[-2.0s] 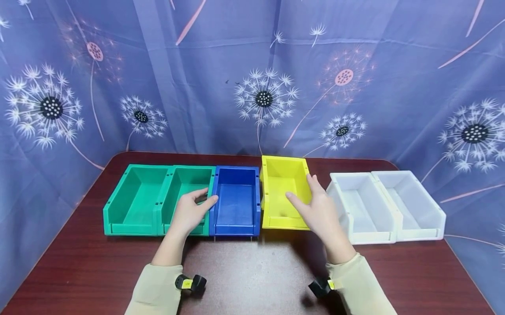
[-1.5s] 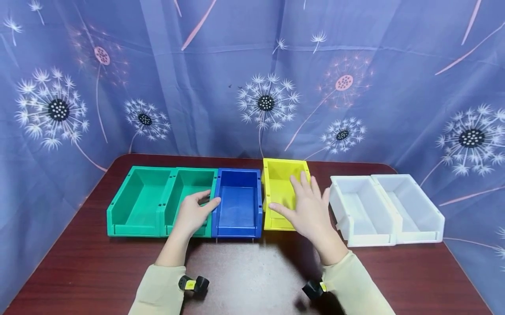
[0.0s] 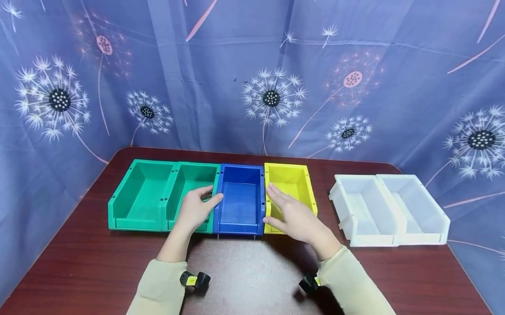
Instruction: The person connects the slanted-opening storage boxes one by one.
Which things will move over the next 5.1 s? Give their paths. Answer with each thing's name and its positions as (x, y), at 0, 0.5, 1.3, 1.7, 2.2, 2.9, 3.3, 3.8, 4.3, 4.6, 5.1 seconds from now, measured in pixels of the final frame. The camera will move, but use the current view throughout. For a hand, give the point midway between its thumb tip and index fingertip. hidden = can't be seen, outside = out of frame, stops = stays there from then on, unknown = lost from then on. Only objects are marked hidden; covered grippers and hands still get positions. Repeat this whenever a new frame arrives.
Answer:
yellow storage bin: (290, 198) (290, 196) (299, 209) stops
white storage bin: (365, 210) (365, 210) (365, 210) (365, 210) (365, 210) (367, 211) (348, 207) (346, 205) (337, 196) (334, 188) (333, 187)
left hand: (220, 190) (220, 189) (219, 186) (230, 184) (258, 185) (265, 189) (257, 187) stops
right hand: (267, 204) (266, 206) (269, 204) (302, 191) (348, 188) (386, 192) (373, 192) (370, 202) (363, 191) (360, 185) (358, 183)

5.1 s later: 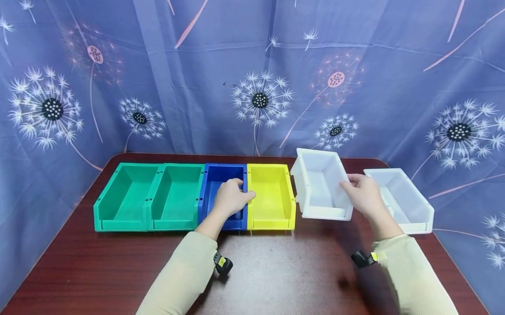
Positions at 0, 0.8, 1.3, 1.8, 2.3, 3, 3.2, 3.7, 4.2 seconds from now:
right hand: (346, 178) (344, 178) (342, 168) (324, 169) (304, 176) (300, 188) (300, 190) (299, 192) (298, 188)

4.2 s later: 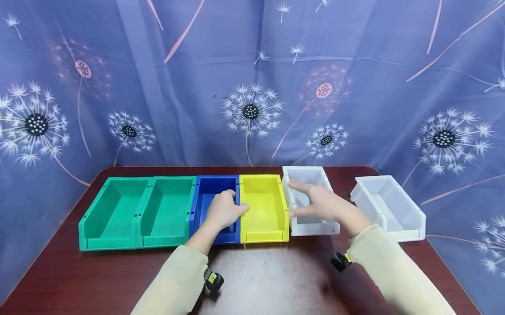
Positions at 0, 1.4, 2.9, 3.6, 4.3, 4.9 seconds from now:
right hand: (291, 197) (288, 180) (287, 181) unknown

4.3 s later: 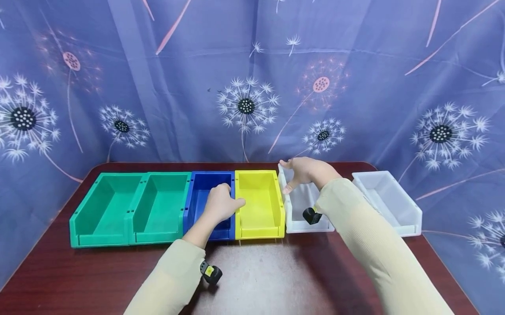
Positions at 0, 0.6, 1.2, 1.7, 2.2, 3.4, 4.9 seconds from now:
white storage bin: (386, 204) (386, 204) (386, 204) (386, 204) (386, 204) (385, 203) (354, 189)
left hand: (241, 198) (241, 200) (239, 201) (237, 196) (237, 192) (283, 193) (283, 193)
right hand: (283, 177) (283, 178) (281, 185) (298, 182) (348, 181) (408, 206) (377, 190)

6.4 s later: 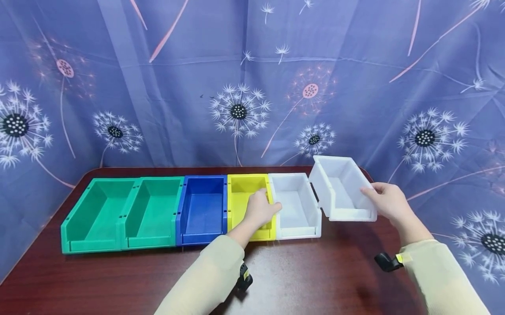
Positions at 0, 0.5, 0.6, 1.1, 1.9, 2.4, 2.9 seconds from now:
right hand: (365, 189) (367, 191) (367, 191) (362, 184) (326, 181) (323, 181) (322, 179)

